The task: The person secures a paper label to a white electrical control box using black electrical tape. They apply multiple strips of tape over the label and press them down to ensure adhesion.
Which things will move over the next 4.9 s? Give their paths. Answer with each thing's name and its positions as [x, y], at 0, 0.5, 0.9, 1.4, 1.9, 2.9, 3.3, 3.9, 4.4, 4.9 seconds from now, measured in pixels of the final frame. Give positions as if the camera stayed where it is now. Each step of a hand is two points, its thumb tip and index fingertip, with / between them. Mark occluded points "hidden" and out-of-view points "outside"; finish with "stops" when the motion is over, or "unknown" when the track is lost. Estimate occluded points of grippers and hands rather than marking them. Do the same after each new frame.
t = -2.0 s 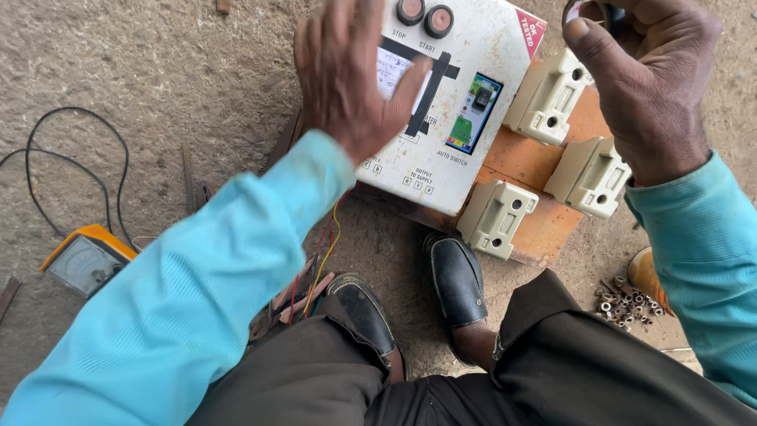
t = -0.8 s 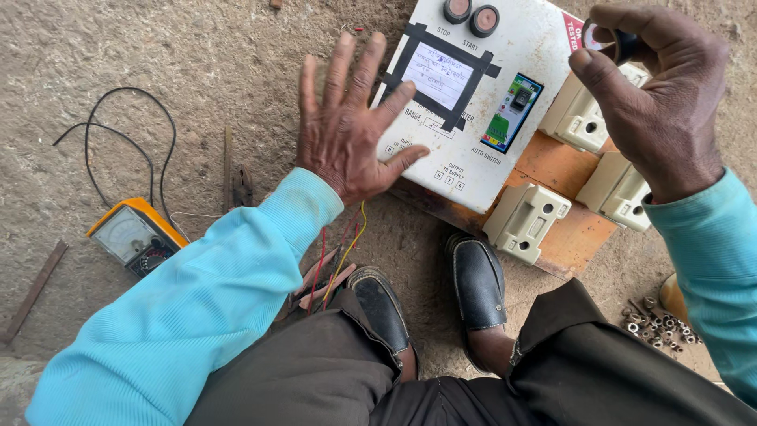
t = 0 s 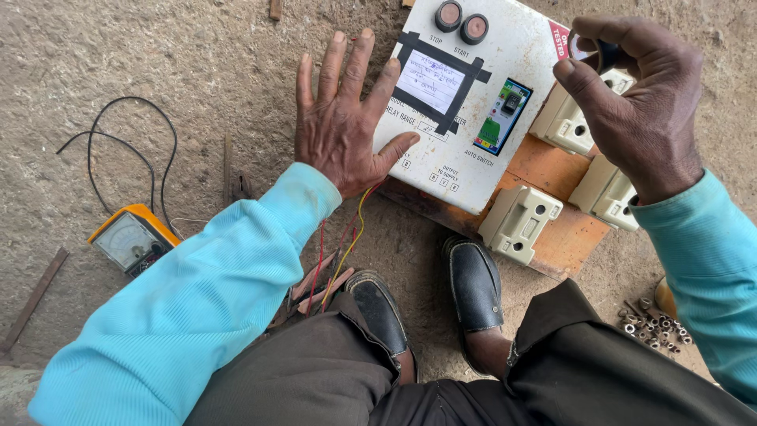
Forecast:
black electrical tape roll: [591, 51] [589, 44] [593, 46] [585, 51] [591, 51] [584, 52] [583, 53] [576, 49] [599, 26] hidden
left hand: [414, 135]/[388, 58] [439, 107]/[411, 27] [413, 81]/[393, 26] [401, 88]/[390, 83] [459, 144]/[449, 65] [445, 177]/[444, 109] [436, 195]/[427, 137] [425, 209]/[404, 185] [378, 130]/[352, 81] [363, 97]/[363, 81]
right hand: [572, 68]/[580, 37] [568, 65]/[579, 38] [572, 68]/[578, 41] [564, 70]/[570, 46] [566, 71]/[573, 48] [563, 71]/[569, 45] [563, 72]/[568, 45] [565, 72]/[566, 45] [592, 39]/[587, 40] [563, 9]/[561, 35]

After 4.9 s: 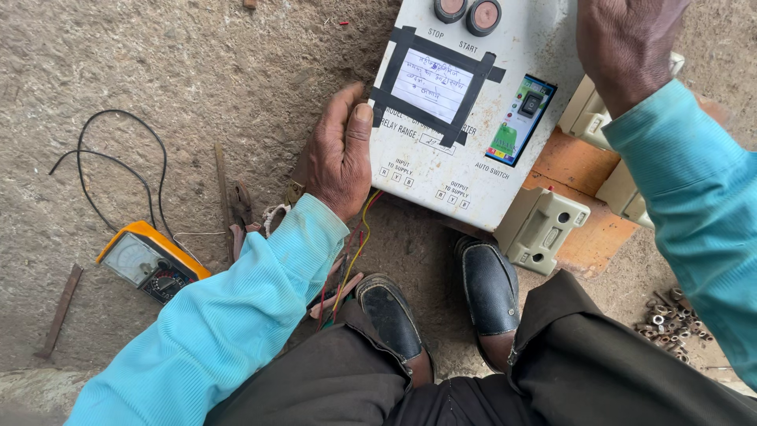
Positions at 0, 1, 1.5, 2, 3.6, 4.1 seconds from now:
white electrical control box: [475, 101] [474, 105] [477, 104] [475, 104] [559, 30] [559, 30]
left hand: [364, 107]/[364, 84] [364, 106]/[375, 95] [367, 104]/[377, 92] [367, 103]/[375, 93] [208, 218]/[204, 193] unknown
right hand: outside/[597, 4] outside/[588, 11] outside/[588, 10] outside unknown

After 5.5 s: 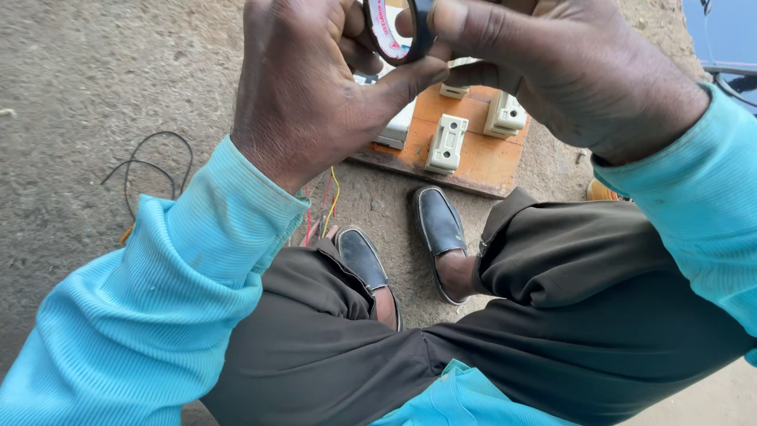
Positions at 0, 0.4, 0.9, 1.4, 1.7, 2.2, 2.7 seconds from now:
black electrical tape roll: [399, 26] [409, 51] [611, 234] [683, 299] [708, 321] [634, 358] [683, 384]
left hand: [437, 72]/[391, 41] [456, 78]/[417, 65] [349, 77]/[331, 25] [328, 113]/[307, 63] [317, 127]/[299, 89] [305, 118]/[287, 83] [341, 75]/[353, 39]
right hand: [460, 37]/[420, 25] [462, 62]/[425, 49] [541, 28]/[508, 52] [656, 168]/[661, 175] [662, 319]/[687, 327] [613, 369]/[629, 361] [692, 177]/[718, 147]

